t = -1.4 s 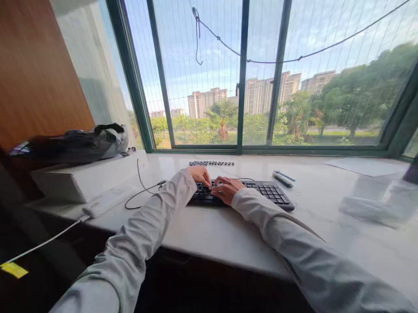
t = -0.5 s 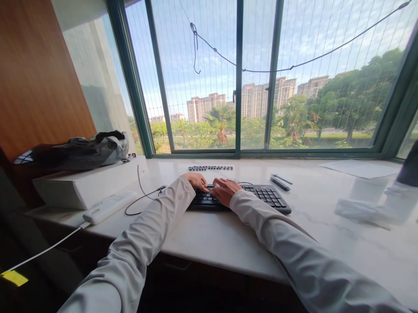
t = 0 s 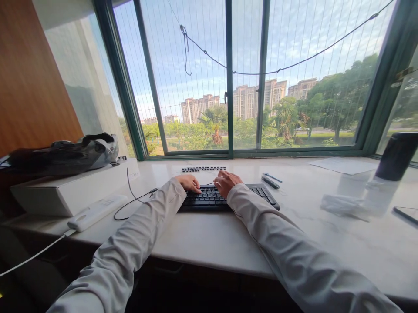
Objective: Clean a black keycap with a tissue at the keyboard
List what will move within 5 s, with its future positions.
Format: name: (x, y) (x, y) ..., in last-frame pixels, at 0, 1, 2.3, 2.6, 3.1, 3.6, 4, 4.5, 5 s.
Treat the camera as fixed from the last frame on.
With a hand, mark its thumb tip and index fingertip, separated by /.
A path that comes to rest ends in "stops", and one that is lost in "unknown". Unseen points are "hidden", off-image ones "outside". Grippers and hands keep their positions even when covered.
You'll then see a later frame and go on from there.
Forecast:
white tissue: (217, 182) hidden (225, 180) (226, 182) (227, 185) (224, 188) (222, 191) (226, 189) (225, 190)
right hand: (214, 183)/(214, 183) (222, 187)/(221, 185) (228, 166)/(225, 165) unknown

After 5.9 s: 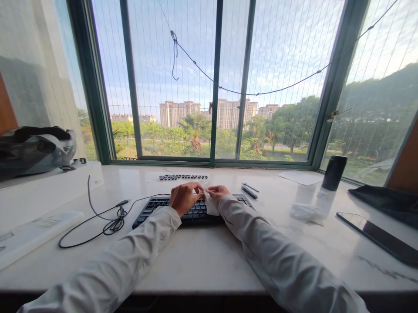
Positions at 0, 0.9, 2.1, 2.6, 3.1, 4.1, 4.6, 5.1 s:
left hand: (204, 193)/(202, 191) (206, 194)/(205, 190) (205, 192)/(207, 188) (206, 189)/(206, 183) (204, 191)/(206, 183) (206, 191)/(206, 183) (204, 189)/(205, 183) (202, 188)/(202, 181)
right hand: (202, 190)/(204, 193) (205, 187)/(207, 192) (205, 187)/(210, 187) unknown

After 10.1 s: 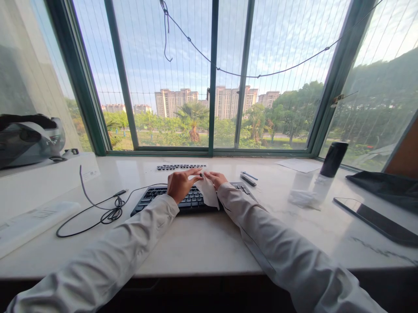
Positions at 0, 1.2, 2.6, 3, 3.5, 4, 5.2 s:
white tissue: hidden (215, 185) (211, 189) (210, 188) (210, 191) (209, 194) (204, 193)
black keycap: (201, 175) (201, 172) (199, 175) (200, 174) (199, 175) (198, 180) (176, 193)
left hand: (202, 177)/(202, 168) (203, 175)/(203, 169) (202, 176)/(201, 174) (202, 176)/(201, 173) (201, 179)/(201, 173) (198, 182)/(200, 180) (176, 196)/(177, 192)

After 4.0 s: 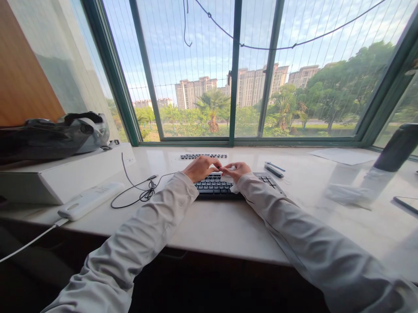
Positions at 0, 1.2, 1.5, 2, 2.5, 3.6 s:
black keycap: (220, 169) (199, 180) (198, 181) (200, 180) (199, 181) hidden
left hand: (220, 170)/(222, 169) (199, 183)/(200, 179) (199, 182)/(199, 179) (199, 182)/(197, 178) (199, 182)/(197, 177) unknown
right hand: (219, 168)/(223, 172) (218, 173)/(222, 174) (217, 176)/(219, 177) (206, 183)/(201, 180) (201, 184)/(201, 185) (217, 171)/(217, 173)

